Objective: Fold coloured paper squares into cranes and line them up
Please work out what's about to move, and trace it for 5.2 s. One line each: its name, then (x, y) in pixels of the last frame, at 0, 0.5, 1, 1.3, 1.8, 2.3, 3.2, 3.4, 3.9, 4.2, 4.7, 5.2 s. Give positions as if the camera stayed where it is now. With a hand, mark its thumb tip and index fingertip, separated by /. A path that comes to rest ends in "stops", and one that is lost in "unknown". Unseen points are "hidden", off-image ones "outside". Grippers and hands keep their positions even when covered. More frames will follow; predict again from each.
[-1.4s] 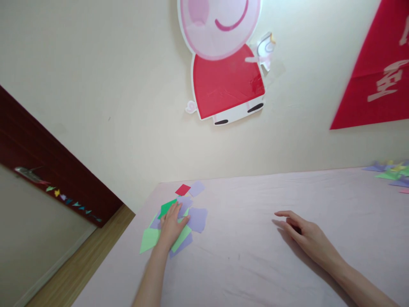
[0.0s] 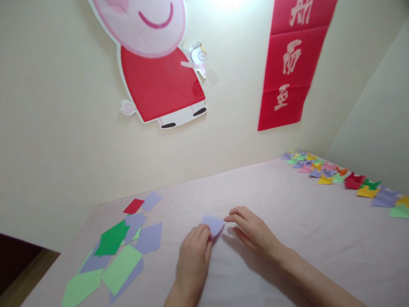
lavender paper square: (213, 226) (228, 230) (226, 229) (228, 231) (229, 231) (228, 231) (233, 229) (232, 232) (226, 236) (225, 235) (226, 242) (223, 235)
left hand: (207, 240)/(212, 241) (223, 258)/(225, 233) (226, 257)/(228, 233) (230, 260)/(231, 236) (235, 261)/(231, 238) (238, 259)/(235, 236) (235, 257)/(233, 241) (227, 260)/(225, 246) (221, 269)/(219, 250) (212, 275)/(212, 256) (225, 263)/(223, 231) (220, 252)/(220, 237)
right hand: (240, 228)/(226, 225) (237, 231)/(240, 239) (232, 220)/(232, 223) (232, 221)/(232, 224) (232, 221)/(232, 225) (232, 221)/(232, 225) (242, 228)/(236, 219) (252, 222)/(246, 215) (233, 235)/(227, 225) (234, 234)/(227, 226) (236, 237)/(226, 243) (232, 225)/(227, 231)

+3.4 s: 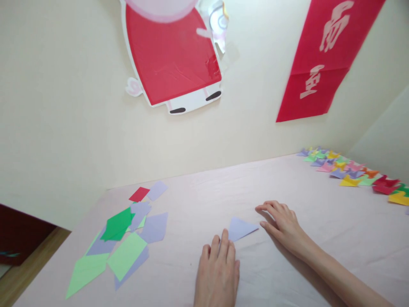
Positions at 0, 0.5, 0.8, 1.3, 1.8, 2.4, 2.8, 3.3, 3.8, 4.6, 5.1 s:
lavender paper square: (241, 229) (234, 232) (234, 230) (236, 238) (232, 231) (230, 228) stops
left hand: (235, 257)/(233, 242) (228, 266)/(227, 246) (219, 270)/(219, 251) (234, 261)/(235, 229) (228, 249)/(229, 233) (228, 262)/(225, 233) (234, 259)/(229, 234) (234, 257)/(229, 235) (237, 256)/(232, 233) (225, 258)/(222, 243) (222, 255)/(217, 225)
right hand: (263, 219)/(257, 212) (242, 232)/(236, 221) (243, 231)/(236, 222) (246, 234)/(235, 240) (242, 222)/(235, 227) (239, 227)/(241, 234) (234, 220)/(233, 221) (232, 218)/(231, 222) (232, 217)/(230, 221) (245, 222)/(237, 211) (241, 229)/(232, 217)

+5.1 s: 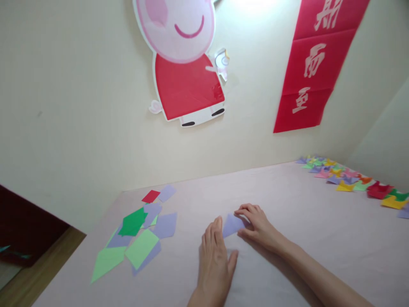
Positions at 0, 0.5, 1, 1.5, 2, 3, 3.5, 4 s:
lavender paper square: (232, 225) (239, 233) (231, 226) stops
left hand: (227, 250)/(222, 222) (244, 262)/(230, 224) (238, 261)/(228, 230) (255, 268)/(236, 235) (255, 266)/(236, 234) (254, 264)/(235, 233) (253, 263)/(234, 234) (244, 266)/(228, 242)
right hand: (243, 228)/(236, 217) (249, 228)/(243, 236) (233, 219)/(235, 223) (230, 221)/(232, 225) (227, 220)/(231, 224) (226, 219)/(229, 223) (234, 227)/(227, 218) (242, 216)/(233, 212)

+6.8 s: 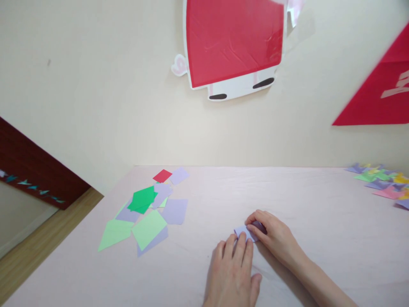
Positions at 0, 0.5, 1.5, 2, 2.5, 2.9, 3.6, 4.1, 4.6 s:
lavender paper square: (247, 233) (246, 232) (246, 233) (248, 231) (250, 232) (249, 236) (250, 233) (252, 237) (243, 218)
left hand: (261, 273)/(251, 241) (262, 273)/(251, 240) (264, 274)/(252, 240) (264, 272)/(251, 240) (259, 274)/(244, 245) (237, 262)/(231, 234) (247, 240)/(243, 223) (251, 247)/(253, 235) (243, 211)/(241, 209)
right hand: (250, 224)/(248, 228) (250, 223)/(249, 227) (249, 223)/(248, 227) (252, 231)/(246, 223) (266, 231)/(256, 208) (266, 235)/(257, 218) (257, 237)/(250, 217) (263, 234)/(256, 232) (257, 222)/(250, 209)

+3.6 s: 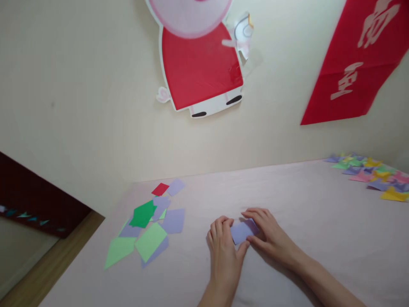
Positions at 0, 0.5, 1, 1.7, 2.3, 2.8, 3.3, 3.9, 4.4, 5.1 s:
lavender paper square: (242, 231) (243, 234) (233, 218) (236, 225) (239, 226) (234, 221) (234, 221) (236, 224) (237, 225) (241, 213)
left hand: (241, 238)/(235, 223) (244, 244)/(244, 232) (231, 211)/(231, 210) (236, 217)/(229, 207) (244, 226)/(241, 217) (238, 219)/(235, 216) (235, 217)/(234, 217) (236, 217)/(237, 219) (235, 216)/(235, 222) (228, 211)/(230, 216)
right hand: (249, 234)/(241, 216) (252, 229)/(246, 229) (245, 219)/(239, 209) (245, 221)/(243, 224) (245, 220)/(243, 223) (243, 221)/(242, 221) (244, 221)/(242, 217) (245, 219)/(245, 223) (242, 222)/(242, 220) (250, 214)/(254, 223)

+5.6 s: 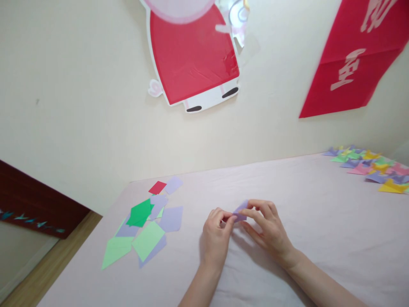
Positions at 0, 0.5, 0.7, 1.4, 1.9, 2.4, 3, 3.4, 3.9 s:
lavender paper square: (240, 212) (240, 214) (237, 214) (238, 223) (238, 226) (237, 216) (240, 216) (239, 217) (244, 225)
left hand: (233, 215)/(234, 221) (235, 218)/(236, 221) (234, 218)/(236, 219) (233, 216)/(234, 220) (237, 216)/(237, 221) (243, 219)/(243, 222) (241, 217)/(242, 224) (241, 219)/(242, 228) (242, 223)/(244, 232)
right hand: (243, 218)/(240, 215) (243, 218)/(238, 215) (242, 219)/(237, 218) (239, 218)/(238, 217) (238, 219)/(240, 226) (242, 214)/(243, 217) (243, 213)/(244, 218) (241, 214)/(242, 218) (239, 217)/(243, 223)

